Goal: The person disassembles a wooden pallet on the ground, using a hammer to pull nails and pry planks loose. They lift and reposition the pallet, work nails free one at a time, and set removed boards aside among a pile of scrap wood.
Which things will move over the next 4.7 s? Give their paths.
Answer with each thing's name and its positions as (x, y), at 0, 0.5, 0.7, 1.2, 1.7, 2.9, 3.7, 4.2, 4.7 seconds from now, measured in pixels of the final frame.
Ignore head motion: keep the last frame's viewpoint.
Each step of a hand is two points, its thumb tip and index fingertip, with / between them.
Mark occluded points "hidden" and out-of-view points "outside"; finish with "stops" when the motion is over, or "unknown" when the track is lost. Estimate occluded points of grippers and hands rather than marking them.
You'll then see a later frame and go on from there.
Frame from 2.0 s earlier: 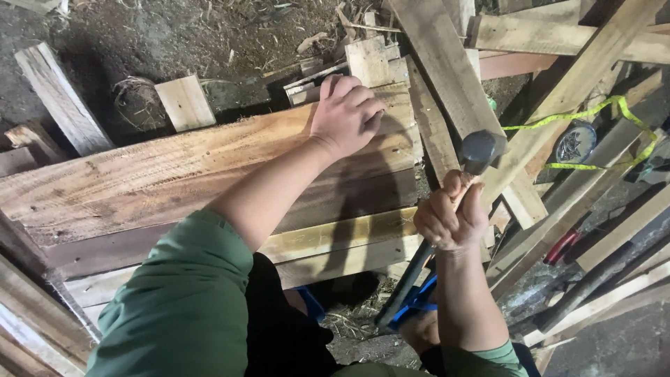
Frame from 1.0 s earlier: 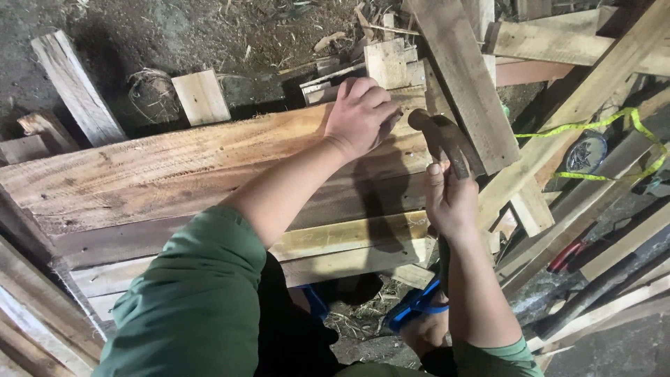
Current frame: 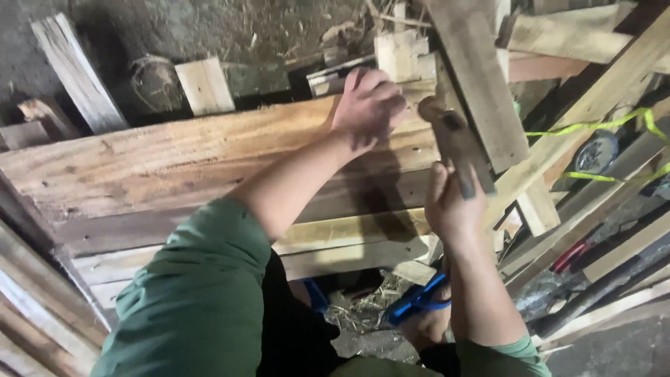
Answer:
claw hammer: (456, 155) (439, 161) (473, 168) (468, 182) (441, 155) (451, 151) (459, 154) (447, 156) (454, 163)
left hand: (410, 105)/(398, 110) (403, 112)/(394, 115) (407, 109)/(398, 111) (415, 106)/(401, 110) (401, 111)/(405, 107) (398, 120)/(397, 109) (398, 121)/(396, 111) (407, 112)/(398, 114) (390, 128)/(389, 120)
right hand: (440, 164)/(440, 177) (418, 168)/(420, 169) (450, 175)/(452, 183) (454, 190)/(448, 187) (420, 160)/(427, 173) (432, 165)/(436, 184) (438, 164)/(447, 183) (422, 161)/(433, 174) (427, 175)/(434, 182)

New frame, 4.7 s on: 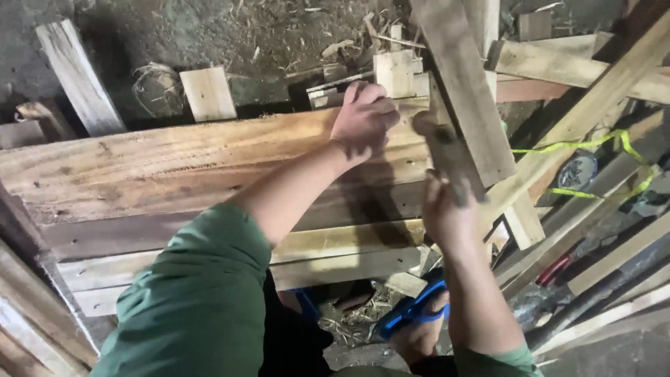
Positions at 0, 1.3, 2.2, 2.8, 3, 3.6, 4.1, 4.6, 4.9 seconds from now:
claw hammer: (452, 165) (442, 158) (449, 151) (449, 157) (468, 162) (460, 157) (446, 157) (450, 153) (446, 151)
left hand: (390, 131)/(390, 124) (406, 119)/(395, 122) (385, 126)/(389, 115) (404, 116)/(395, 120) (398, 117)/(395, 112) (395, 128)/(396, 117) (397, 125)/(393, 118) (400, 114)/(393, 115) (396, 117)/(401, 108)
right hand: (426, 177)/(432, 184) (421, 164)/(428, 175) (435, 165)/(443, 169) (429, 167)/(439, 182) (450, 173)/(448, 178) (442, 166)/(451, 151) (431, 176)/(428, 179) (436, 164)/(440, 178) (434, 166)/(438, 139)

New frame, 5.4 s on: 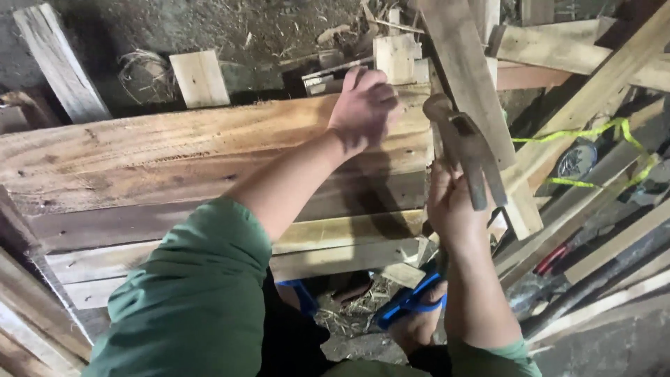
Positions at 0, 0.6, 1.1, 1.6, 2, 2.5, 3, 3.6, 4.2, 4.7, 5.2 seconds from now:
claw hammer: (463, 158) (462, 152) (512, 172) (442, 152) (457, 151) (438, 152) (442, 153) (433, 155) (453, 160) (444, 151) (470, 162)
left hand: (383, 120)/(389, 107) (392, 119)/(392, 112) (399, 106)/(395, 104) (397, 109)/(398, 105) (390, 115)/(392, 111) (398, 112)/(394, 110) (392, 118)/(392, 116) (394, 113)/(414, 96) (392, 116)/(390, 116) (391, 125)/(392, 117) (400, 112)/(390, 112)
right hand: (447, 166)/(444, 174) (442, 165)/(448, 156) (494, 177)/(496, 182) (432, 164)/(431, 163) (442, 160)/(444, 159) (424, 173)/(421, 177) (435, 163)/(432, 131) (421, 174)/(419, 158) (435, 166)/(436, 171) (428, 167)/(418, 121) (453, 168)/(455, 167)

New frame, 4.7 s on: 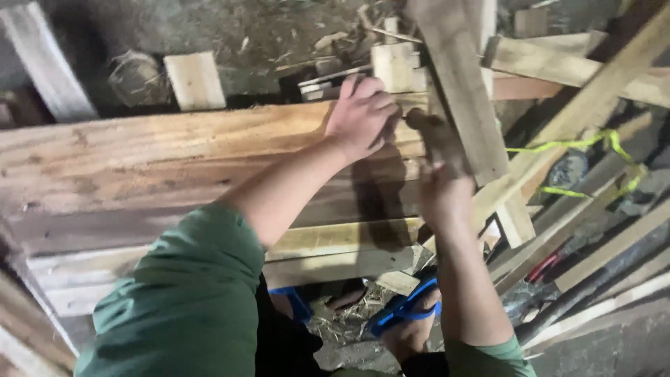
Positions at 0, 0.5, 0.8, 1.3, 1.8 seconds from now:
claw hammer: (442, 152) (467, 163) (458, 158) (440, 158) (520, 178)
left hand: (388, 125)/(389, 118) (397, 113)/(387, 112) (390, 121)/(389, 116) (395, 123)/(390, 117) (366, 98)/(371, 90)
right hand: (425, 167)/(417, 122) (451, 169)/(452, 167) (440, 160)/(433, 116) (426, 185)/(424, 182) (518, 194)/(525, 189)

